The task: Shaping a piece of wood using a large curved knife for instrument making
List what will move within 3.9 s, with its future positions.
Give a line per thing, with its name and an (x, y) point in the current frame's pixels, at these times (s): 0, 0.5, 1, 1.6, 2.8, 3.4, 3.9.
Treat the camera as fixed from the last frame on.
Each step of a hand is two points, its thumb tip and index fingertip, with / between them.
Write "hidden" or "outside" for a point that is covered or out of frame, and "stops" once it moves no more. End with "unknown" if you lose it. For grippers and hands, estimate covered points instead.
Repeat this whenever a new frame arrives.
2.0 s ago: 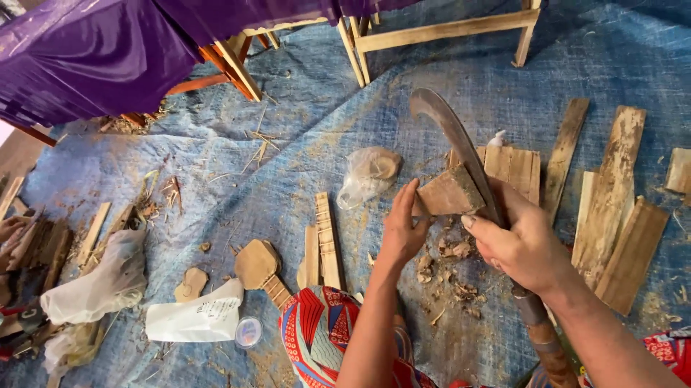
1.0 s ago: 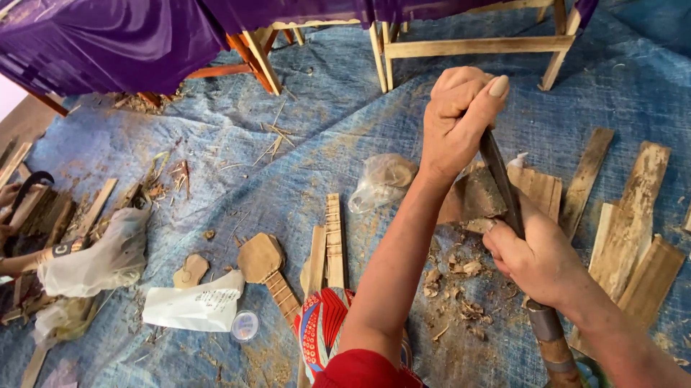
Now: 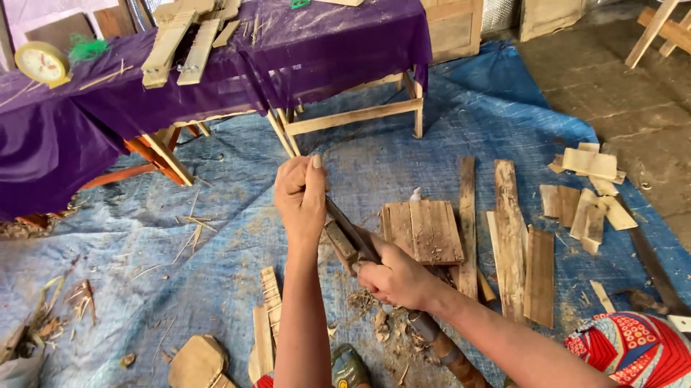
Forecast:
large curved knife: (363, 245) (382, 206) (372, 236) (377, 262) (388, 259) (388, 254) (388, 261)
short brown wood block: (341, 245) (355, 200) (347, 232) (349, 236) (356, 237) stops
left hand: (315, 157)/(324, 194) (365, 219)/(335, 193) (365, 245)/(332, 219) (369, 254)/(331, 222) (376, 256)/(338, 224) stops
right hand: (359, 269)/(352, 270) (366, 226)/(376, 233) (373, 259)/(346, 238) (382, 281)/(365, 223) (390, 279)/(368, 230) (388, 279)/(364, 251) (388, 279)/(368, 226)

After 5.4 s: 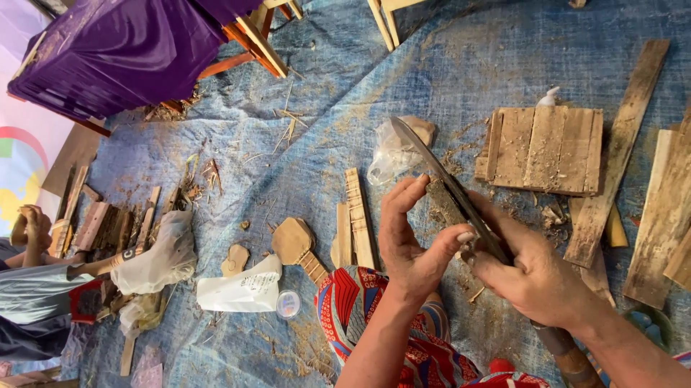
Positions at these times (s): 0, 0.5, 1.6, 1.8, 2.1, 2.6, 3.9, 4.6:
large curved knife: (484, 233) (495, 234) (494, 214) (492, 207) (501, 202) (494, 210) (505, 176) (478, 171)
short brown wood block: (446, 205) (454, 198) (448, 181) (445, 171) (449, 165) (452, 171) (458, 153) (440, 141)
left hand: (471, 234)/(426, 184) (449, 215)/(440, 171) (450, 188)/(428, 155) (450, 184)/(428, 155) (443, 178)/(427, 150) (443, 184)/(433, 151) (453, 37)/(458, 74) (418, 38)/(426, 75)
right hand: (478, 263)/(458, 196) (481, 259)/(466, 192) (476, 231)/(455, 190) (476, 230)/(450, 192) (476, 219)/(459, 184) (467, 227)/(476, 235) (487, 191)/(487, 205) (464, 179)/(451, 174)

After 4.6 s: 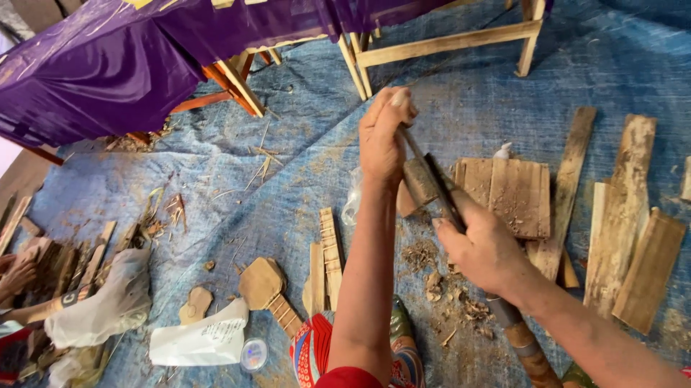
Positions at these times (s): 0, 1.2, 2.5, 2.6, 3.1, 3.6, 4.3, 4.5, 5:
large curved knife: (451, 212) (453, 224) (451, 229) (446, 227) (448, 228) (457, 244) (451, 238) (460, 229) (454, 233)
short brown wood block: (418, 184) (416, 198) (412, 199) (410, 202) (410, 203) (409, 204) (413, 207) stops
left hand: (402, 99)/(407, 129) (407, 109)/(411, 143) (421, 221)/(394, 180) (423, 230)/(393, 184) (425, 232)/(395, 185) (426, 233)/(392, 185) (431, 235)/(397, 189) stops
right hand: (439, 218)/(427, 213) (426, 240)/(429, 229) (440, 257)/(418, 209) (438, 257)/(419, 224) (439, 255)/(414, 204) (447, 272)/(440, 187) (440, 265)/(426, 193) (449, 266)/(442, 179) (451, 264)/(434, 239)

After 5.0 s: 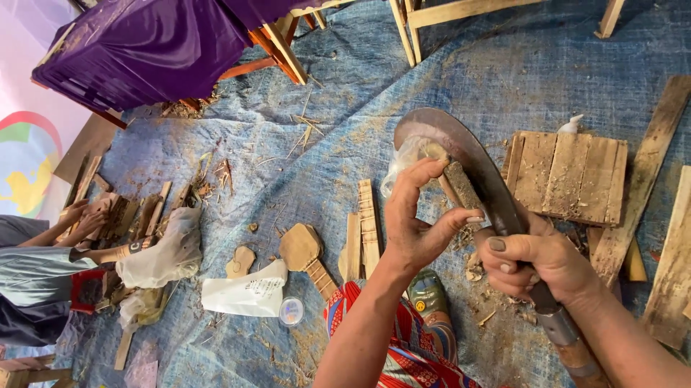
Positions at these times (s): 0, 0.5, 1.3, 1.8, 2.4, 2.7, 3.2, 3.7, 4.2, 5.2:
right hand: (497, 247)/(479, 219) (480, 244)/(466, 212) (475, 243)/(474, 161) (475, 240)/(460, 173) (489, 249)/(473, 220) (485, 252)/(469, 173) (488, 250)/(464, 206) (481, 250)/(474, 167) (477, 242)/(458, 199) (484, 252)/(474, 159)

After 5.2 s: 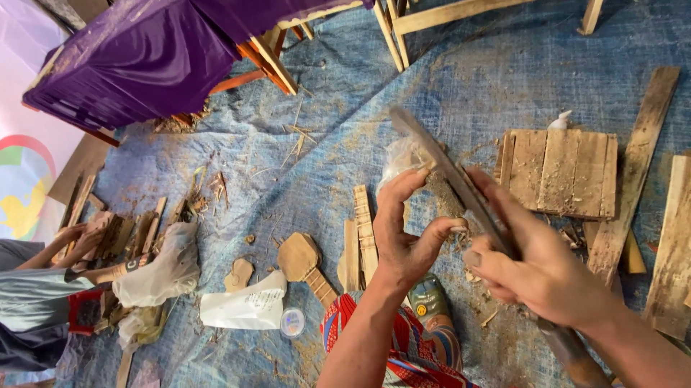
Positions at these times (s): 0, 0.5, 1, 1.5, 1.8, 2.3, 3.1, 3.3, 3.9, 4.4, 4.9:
large curved knife: (488, 226) (492, 226) (506, 222) (489, 231) (506, 232) (500, 228) (495, 220) (495, 227) (494, 223) (514, 227) (495, 224)
short brown wood block: (446, 195) (451, 201) (452, 199) (452, 200) (453, 198) (461, 204) stops
left hand: (464, 226)/(423, 174) (468, 229)/(426, 180) (470, 229)/(427, 184) (472, 237)/(428, 177) (476, 232)/(430, 177) (481, 235)/(441, 184) (471, 227)/(436, 181) (476, 231)/(434, 182) (473, 233)/(435, 185) (475, 243)/(432, 186) (472, 233)/(434, 185)
right hand: (479, 262)/(464, 168) (477, 257)/(471, 239) (495, 270)/(465, 192) (476, 262)/(461, 190) (495, 273)/(487, 180) (488, 259)/(472, 236) (485, 254)/(467, 230) (481, 256)/(462, 185) (484, 257)/(470, 239) (498, 282)/(489, 172) (485, 257)/(469, 236)

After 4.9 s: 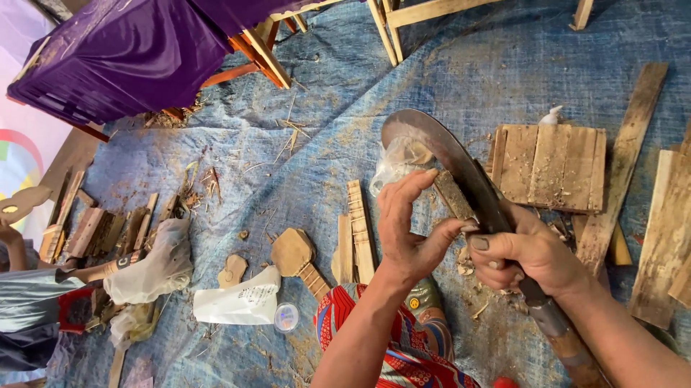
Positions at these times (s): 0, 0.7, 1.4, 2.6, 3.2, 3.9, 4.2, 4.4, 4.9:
large curved knife: (492, 214) (490, 219) (489, 218) (488, 216) (483, 217) (493, 221) (482, 217) (478, 213) (506, 228)
short brown wood block: (453, 196) (452, 195) (451, 193) (448, 195) (447, 191) (438, 189) (441, 190) (437, 195) (436, 193)
left hand: (470, 224)/(432, 177) (467, 223)/(430, 175) (467, 222)/(428, 174) (463, 220)/(424, 176) (463, 220)/(423, 172) (454, 218)/(415, 172) (456, 216)/(415, 174) (452, 221)/(411, 178) (452, 221)/(411, 177)
right hand: (483, 247)/(466, 227) (480, 253)/(475, 236) (478, 253)/(481, 237) (479, 246)/(466, 228) (471, 247)/(462, 227) (477, 257)/(470, 156) (471, 244)/(457, 226) (468, 245)/(457, 227) (499, 279)/(509, 150)

